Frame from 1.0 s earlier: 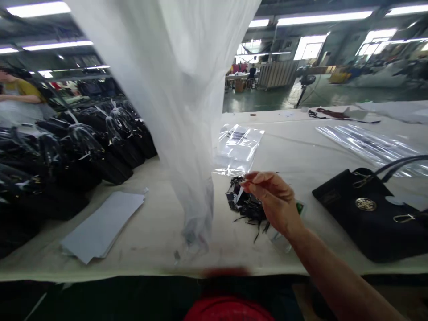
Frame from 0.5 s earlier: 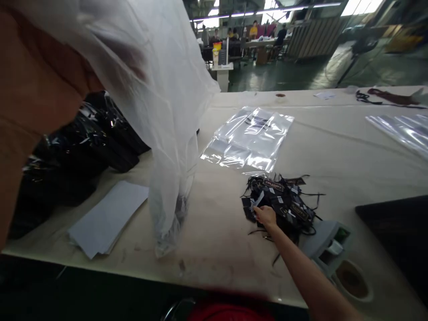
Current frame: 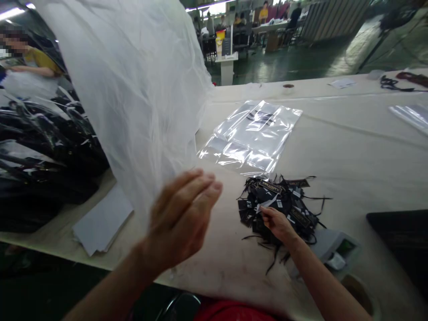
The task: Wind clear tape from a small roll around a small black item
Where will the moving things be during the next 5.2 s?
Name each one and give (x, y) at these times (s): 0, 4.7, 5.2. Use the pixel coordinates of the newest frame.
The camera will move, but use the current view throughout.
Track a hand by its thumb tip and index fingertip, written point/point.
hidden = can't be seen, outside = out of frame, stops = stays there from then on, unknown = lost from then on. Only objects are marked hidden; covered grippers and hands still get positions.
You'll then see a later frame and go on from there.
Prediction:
large translucent plastic bag: (140, 107) (240, 173) (240, 173)
left hand: (213, 209)/(221, 191) outside (195, 306)/outside

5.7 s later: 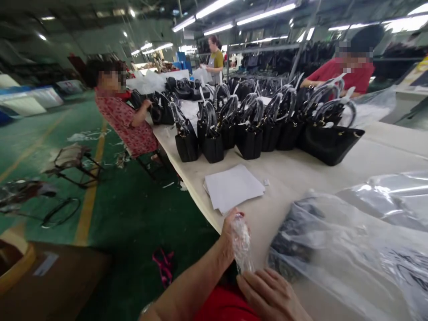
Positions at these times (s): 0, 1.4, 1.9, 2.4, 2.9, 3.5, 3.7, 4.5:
small clear plastic wrapper: (241, 245) (238, 226) (200, 174) (197, 167) (203, 172) (188, 171) (180, 163) (151, 148)
small roll of clear tape: (239, 228) (235, 221) (196, 172) (191, 167) (193, 171) (181, 171) (169, 164) (143, 156)
left hand: (237, 208)/(242, 217) (232, 210)/(236, 215) (192, 163)/(195, 169) (190, 162)/(193, 164) (194, 165)/(197, 168) (184, 168)/(189, 170) (171, 162)/(175, 163) (140, 149)/(148, 156)
right hand: (248, 301)/(234, 285) (244, 219)/(247, 222) (205, 169)/(208, 174) (204, 159)/(207, 167) (216, 164)/(216, 172) (198, 159)/(199, 166) (189, 155)/(192, 162) (149, 144)/(156, 147)

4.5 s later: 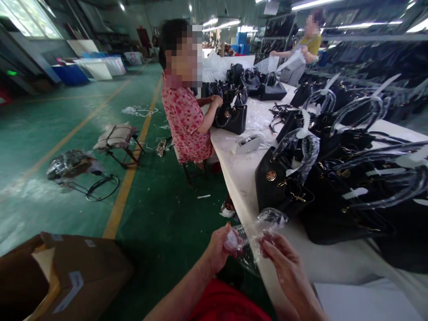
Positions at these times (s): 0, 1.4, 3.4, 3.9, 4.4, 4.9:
small clear plastic wrapper: (257, 235) (251, 238) (226, 206) (213, 196) (187, 177) (187, 177)
small roll of clear tape: (232, 240) (242, 241) (211, 170) (236, 157) (243, 154) (232, 140)
left hand: (229, 223)/(237, 234) (232, 220)/(244, 234) (212, 165)/(212, 172) (205, 169)/(206, 172) (195, 165)/(190, 166) (235, 141)/(235, 145)
right hand: (268, 242)/(266, 236) (257, 241)/(255, 231) (215, 179)/(214, 172) (240, 159)/(238, 162) (243, 162)/(244, 158) (235, 147)/(237, 144)

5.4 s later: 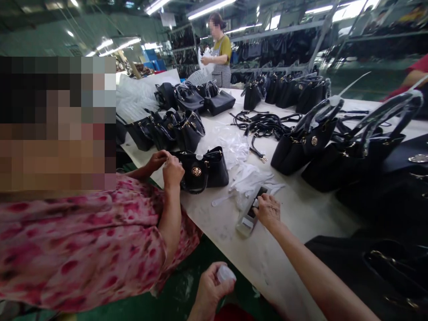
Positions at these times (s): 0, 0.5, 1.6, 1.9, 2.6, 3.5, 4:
small roll of clear tape: (225, 276) (229, 267) (276, 272) stops
small black dispenser spool: (256, 203) (263, 213) outside outside outside outside outside
empty white tape core: (256, 203) (264, 212) outside outside outside hidden hidden
left hand: (234, 280)/(228, 267) (238, 275)/(233, 259) outside outside outside outside (310, 320)/outside
right hand: (256, 207)/(256, 203) (261, 215)/(264, 211) outside outside outside outside outside

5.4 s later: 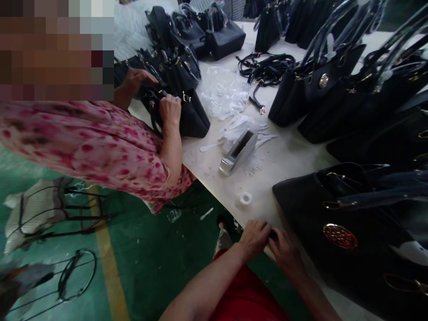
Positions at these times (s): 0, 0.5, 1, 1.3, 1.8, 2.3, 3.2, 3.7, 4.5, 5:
small roll of clear tape: (245, 199) (245, 199) (245, 199) (247, 200) (251, 219) (272, 288) outside outside outside outside
small black dispenser spool: (273, 235) (289, 255) (279, 268) (288, 272) (292, 265) (292, 280) (299, 305) outside outside outside
left hand: (270, 237)/(273, 230) (154, 270)/(142, 258) (235, 220)/(230, 203) (251, 208)/(247, 194) (263, 227)/(256, 223) outside/(276, 274) outside/(298, 319) outside/(286, 316) outside/(263, 288) outside/(273, 314)
right hand: (270, 237)/(269, 231) (297, 259)/(286, 245) (289, 275)/(280, 258) (297, 279)/(288, 264) (299, 271)/(292, 252) (271, 306)/(284, 267) outside/(283, 315) outside/(296, 303) outside/(260, 308) outside/(261, 307)

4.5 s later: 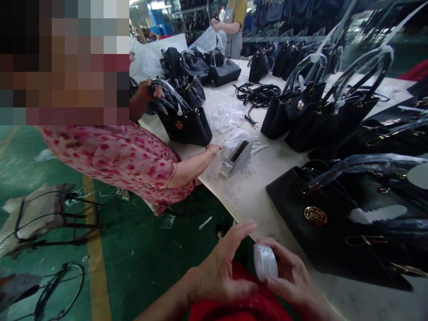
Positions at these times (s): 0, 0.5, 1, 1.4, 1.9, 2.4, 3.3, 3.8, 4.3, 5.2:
small roll of clear tape: (265, 262) (255, 262) (245, 248) (250, 252) (250, 254) (258, 258) (250, 225) (252, 216) (253, 209) (254, 208)
small black dispenser spool: (272, 258) (266, 262) (272, 251) (269, 255) (261, 258) (266, 264) (245, 225) (249, 217) (252, 211) (253, 211)
left hand: (261, 294)/(255, 229) (269, 295)/(261, 245) (252, 265)/(246, 234) (259, 273)/(251, 240) (262, 279)/(252, 244) (268, 285)/(257, 250) (250, 232)/(248, 220) (253, 218)/(253, 210) (256, 217)/(253, 205) (258, 218)/(255, 205)
right hand: (265, 278)/(254, 251) (258, 279)/(254, 247) (273, 256)/(265, 240) (270, 263)/(268, 244) (264, 268)/(259, 254) (270, 279)/(263, 266) (265, 238)/(264, 229) (263, 218)/(259, 217) (257, 211)/(255, 211) (258, 212)/(254, 212)

